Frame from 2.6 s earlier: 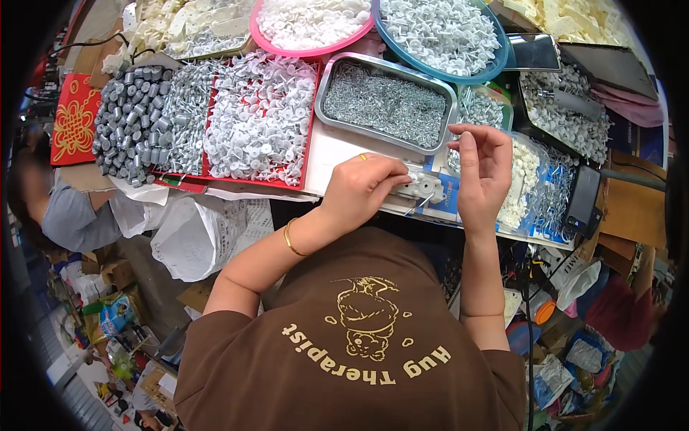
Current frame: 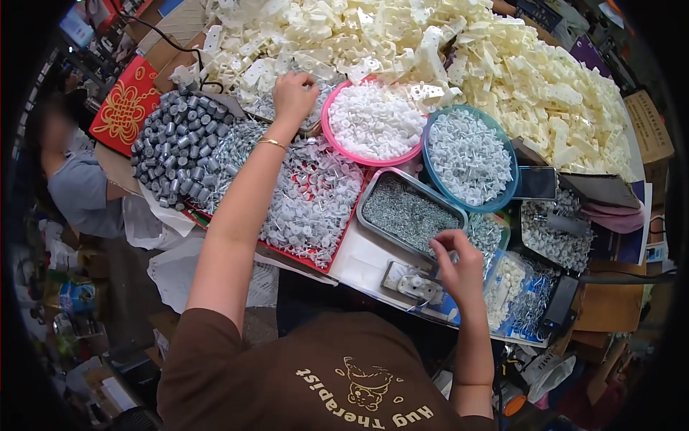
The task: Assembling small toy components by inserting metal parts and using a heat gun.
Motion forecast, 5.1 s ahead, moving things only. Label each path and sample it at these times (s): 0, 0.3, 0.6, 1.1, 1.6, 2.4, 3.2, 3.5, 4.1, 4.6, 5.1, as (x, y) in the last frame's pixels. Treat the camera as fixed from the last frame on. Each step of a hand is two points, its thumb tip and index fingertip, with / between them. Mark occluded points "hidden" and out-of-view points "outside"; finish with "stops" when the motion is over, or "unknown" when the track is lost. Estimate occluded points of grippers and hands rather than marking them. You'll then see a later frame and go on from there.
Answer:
left hand: (317, 87)/(313, 80) (316, 86)/(311, 82) (386, 205)/(381, 194) (420, 269)/(415, 260) (396, 299)/(404, 295) (373, 264)/(379, 257) (277, 189)/(277, 181) (387, 279)/(394, 272) (398, 299)/(405, 297) (402, 292)/(399, 283) (224, 173)/(226, 158)
right hand: (432, 244)/(436, 240) (436, 248)/(440, 244) (451, 249)/(449, 241) (431, 266)/(427, 260) (442, 277)/(452, 268) (424, 293)/(423, 278) (536, 227)/(540, 227) (465, 283)/(467, 278) (419, 293)/(425, 290) (525, 145)/(538, 140) (508, 227)/(515, 217)

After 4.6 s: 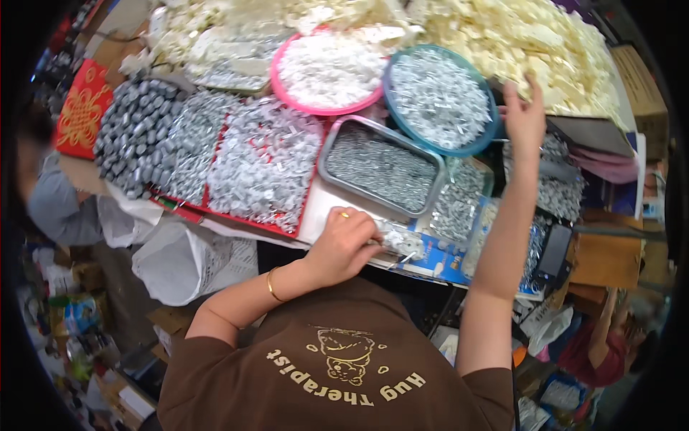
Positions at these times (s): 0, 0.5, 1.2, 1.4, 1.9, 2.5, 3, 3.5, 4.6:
cream plastic cover plate with holes: hidden (474, 179) (478, 223) (478, 233) (453, 243) (395, 242) (396, 241) (403, 241) (405, 242)
left hand: (381, 249)/(376, 240) (186, 149)/(186, 134) (395, 250)/(408, 227) (405, 262)/(418, 243) (391, 258)/(401, 229) (370, 248)/(373, 233) (375, 256)/(388, 224) (387, 253)/(391, 231) (374, 251)/(395, 229)
right hand: (505, 85)/(518, 82) (492, 172)/(499, 161) (476, 218)/(466, 210) (474, 229)/(465, 224) (455, 253)/(458, 240) (395, 255)/(400, 231) (396, 258)/(402, 231) (413, 258)/(419, 233) (396, 276)/(405, 262)

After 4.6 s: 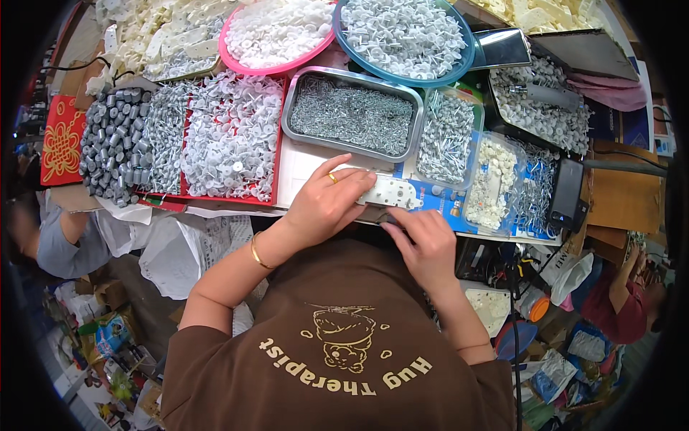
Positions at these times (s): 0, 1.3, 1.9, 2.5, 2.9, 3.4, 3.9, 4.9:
left hand: (360, 208)/(374, 179) (360, 204)/(373, 179) (333, 123)/(326, 121) (357, 188)/(352, 186) (335, 125)/(329, 120) (336, 121)/(331, 120) (328, 126)/(330, 121) (336, 122)/(330, 123)
right hand: (388, 232)/(394, 215) (500, 173)/(505, 169) (417, 214)/(413, 205) (388, 142)/(395, 136) (394, 140)/(395, 133) (402, 163)/(405, 160) (392, 139)/(396, 135) (410, 156)/(416, 156)

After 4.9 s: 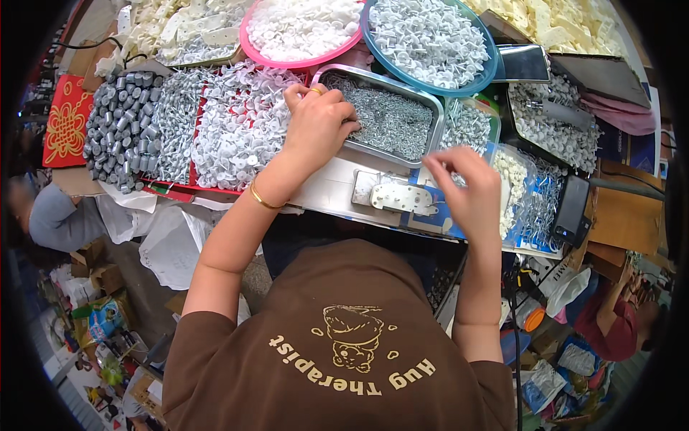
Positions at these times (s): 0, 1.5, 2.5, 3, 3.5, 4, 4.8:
grey electric screwdriver: (565, 115) (568, 115) (596, 184) (551, 209) (536, 226) (529, 206) (461, 198)
cream plastic cover plate with holes: (402, 197) (402, 197) (402, 197) (402, 197) (432, 207) (423, 206) hidden
left hand: (355, 122)/(350, 122) (398, 216)/(399, 210) (349, 118)/(349, 117) (416, 215)/(407, 204) (420, 214)/(424, 197) (419, 217)/(420, 191) (383, 205)/(376, 181)
right hand: (429, 162)/(434, 163) (553, 111)/(564, 115) (600, 166)/(567, 142) (540, 203)/(484, 172) (480, 217)/(465, 190) (493, 191)/(468, 173) (373, 225)/(382, 184)

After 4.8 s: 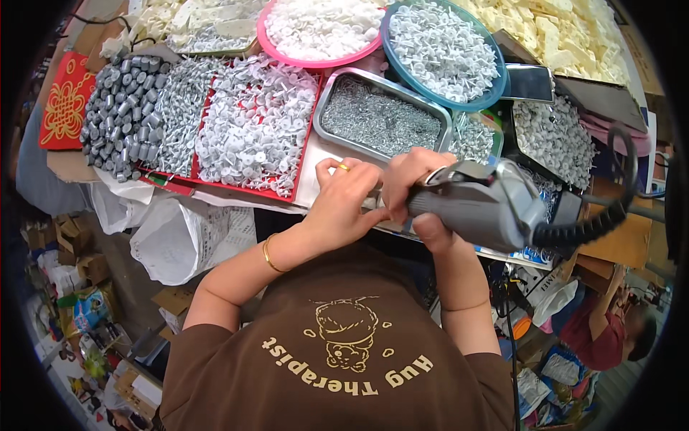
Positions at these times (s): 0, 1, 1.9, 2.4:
grey electric screwdriver: (474, 208) (491, 232) (560, 138) (560, 138)
left hand: (386, 210)/(381, 187) (389, 217)/(395, 186) (146, 214)/(145, 201) (217, 33)/(224, 26)
right hand: (395, 230)/(396, 191) (456, 233)/(432, 196) (538, 192)/(544, 192) (537, 195)/(542, 197)

